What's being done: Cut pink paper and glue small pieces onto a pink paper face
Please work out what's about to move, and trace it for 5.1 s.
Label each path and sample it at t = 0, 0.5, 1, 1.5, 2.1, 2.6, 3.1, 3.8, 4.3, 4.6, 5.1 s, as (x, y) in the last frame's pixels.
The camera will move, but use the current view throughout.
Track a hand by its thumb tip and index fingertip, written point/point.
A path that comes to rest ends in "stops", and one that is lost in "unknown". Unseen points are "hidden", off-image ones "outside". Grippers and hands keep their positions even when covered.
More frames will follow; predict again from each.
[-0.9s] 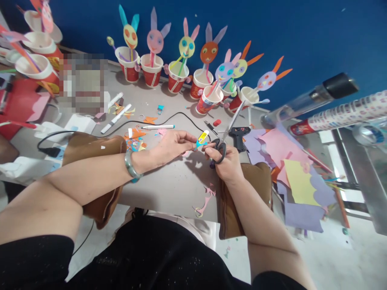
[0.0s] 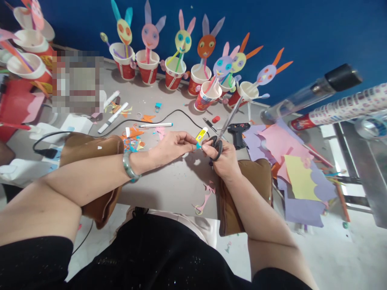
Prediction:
black-handled scissors: (219, 139) (222, 138) (218, 141) (210, 150) (208, 151) stops
small blue paper piece: (198, 146) (199, 141) (192, 125) (192, 127) (194, 132) stops
left hand: (196, 148)/(195, 147) (195, 143)/(192, 147) (188, 128)/(185, 131) (191, 129)/(185, 133) (192, 135)/(189, 137) (193, 138)/(190, 139) (192, 139)/(190, 140) (191, 140)/(190, 141) (194, 140)/(192, 141) stops
right hand: (199, 144)/(204, 151) (202, 143)/(207, 149) (206, 160)/(216, 153) (204, 168)/(223, 159) (201, 170)/(218, 161) (200, 170)/(216, 162) (200, 168)/(218, 161) (199, 167)/(219, 160) (200, 165)/(220, 159) (200, 164)/(222, 159) (201, 161)/(221, 158)

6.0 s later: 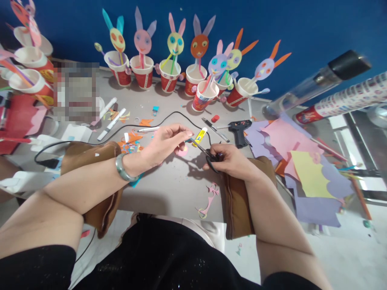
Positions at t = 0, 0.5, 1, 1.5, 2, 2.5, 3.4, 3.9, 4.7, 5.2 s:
black-handled scissors: (204, 151) (204, 153) (201, 156) (203, 157) (216, 141) (209, 142) (213, 137) (214, 137) (212, 137) (206, 146)
small blue paper piece: (190, 139) (190, 144) (187, 149) (184, 149) (194, 151) (194, 146) (199, 149) (196, 147) (199, 149) (190, 128)
left hand: (193, 132)/(192, 137) (190, 140)/(190, 140) (188, 144)/(186, 145) (187, 141)/(186, 144) (192, 147)/(191, 150) (190, 141)/(191, 145) (195, 149)/(192, 152) (193, 146)/(191, 152) (195, 150)/(192, 152) (189, 128)/(184, 133)
right hand: (201, 165)/(220, 161) (201, 166)/(220, 162) (201, 165)/(217, 164) (205, 166)/(221, 163) (200, 157)/(205, 156) (196, 152)/(209, 157) (196, 149)/(203, 151) (196, 150)/(205, 152) (196, 150)/(203, 152) (193, 162)/(206, 156)

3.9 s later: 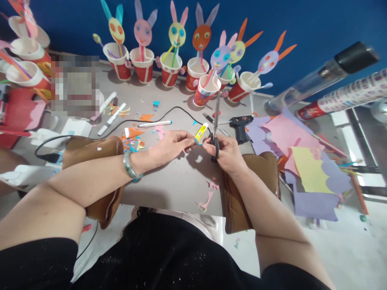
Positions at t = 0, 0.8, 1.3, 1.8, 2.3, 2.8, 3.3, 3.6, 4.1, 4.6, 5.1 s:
black-handled scissors: (215, 132) (214, 132) (207, 141) (203, 145) (203, 145) (203, 145) (203, 144) (203, 144) (210, 146) (212, 150) (213, 152)
small blue paper piece: (197, 142) (200, 144) (192, 122) (193, 122) (194, 124) (194, 123) (194, 123) (194, 123) (193, 126) (196, 136) (197, 138)
left hand: (194, 141)/(192, 147) (196, 145)/(193, 147) (190, 123)/(186, 127) (189, 123)/(186, 127) (191, 124)/(186, 128) (192, 124)/(187, 128) (191, 125)/(186, 129) (191, 125)/(186, 129) (192, 126)/(187, 132) (195, 136)/(191, 141) (196, 141)/(193, 145)
right hand: (197, 145)/(206, 147) (197, 144)/(204, 147) (194, 156)/(207, 151) (190, 160)/(211, 154) (190, 158)/(210, 157) (191, 158)/(211, 156) (192, 157)/(211, 157) (192, 156)/(211, 156) (197, 158)/(218, 154) (203, 165)/(222, 158) (206, 166)/(224, 159)

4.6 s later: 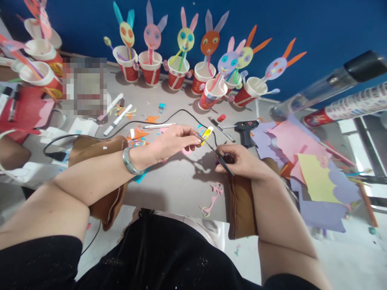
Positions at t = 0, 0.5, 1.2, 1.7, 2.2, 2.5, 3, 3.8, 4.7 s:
black-handled scissors: (218, 155) (218, 156) (218, 156) (218, 155) (230, 137) (224, 138) (216, 138) (214, 140) (221, 137)
small blue paper piece: (202, 139) (203, 142) (202, 145) (202, 145) (202, 142) (203, 143) (205, 147) (205, 149) (203, 146)
left hand: (201, 140)/(196, 145) (202, 144)/(199, 149) (203, 148)/(198, 152) (202, 149)/(198, 153) (203, 140)/(199, 146) (204, 141)/(200, 147) (204, 145)/(201, 151) (202, 149)/(201, 150) (202, 146)/(200, 149)
right hand: (208, 169)/(228, 163) (211, 170)/(229, 164) (214, 170)/(233, 163) (215, 168)/(234, 162) (214, 149)/(234, 152) (208, 148)/(217, 149) (203, 148)/(210, 149) (202, 150)/(211, 153) (204, 146)/(211, 149)

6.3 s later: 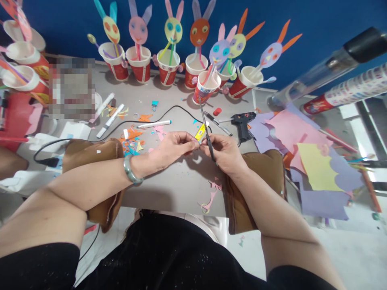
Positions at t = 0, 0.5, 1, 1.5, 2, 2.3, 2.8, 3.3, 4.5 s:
black-handled scissors: (207, 135) (213, 136) (214, 151) (214, 150) (213, 149) (213, 148) (215, 146) (217, 127) (223, 130)
small blue paper piece: (200, 145) (197, 141) (195, 138) (195, 138) (196, 138) (196, 138) (195, 137) (192, 131) hidden
left hand: (197, 144)/(196, 147) (194, 141)/(193, 144) (191, 139)/(190, 140) (193, 140)/(191, 141) (195, 138)/(190, 141) (194, 138)/(191, 141) (194, 137)/(190, 140) (191, 129)/(186, 133) unknown
right hand: (194, 147)/(206, 150) (199, 150)/(213, 150) (215, 168)/(226, 163) (214, 166)/(227, 160) (213, 165)/(226, 160) (213, 164)/(226, 160) (212, 163)/(224, 158) (216, 136)/(224, 138) (205, 132)/(201, 136)

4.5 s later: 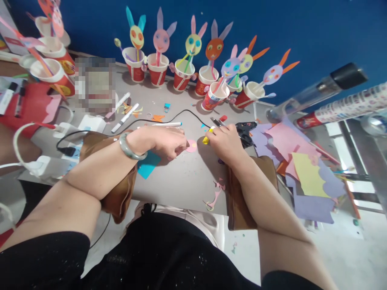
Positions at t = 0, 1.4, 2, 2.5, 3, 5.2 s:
yellow glue stick: (207, 138) (193, 143) (194, 144) (200, 140) (192, 143) (240, 118)
right hand: (212, 136)/(208, 139) (193, 150)/(193, 146) (193, 150)/(195, 151) (197, 145)/(200, 144) (190, 149)/(193, 149) (237, 117)/(235, 120)

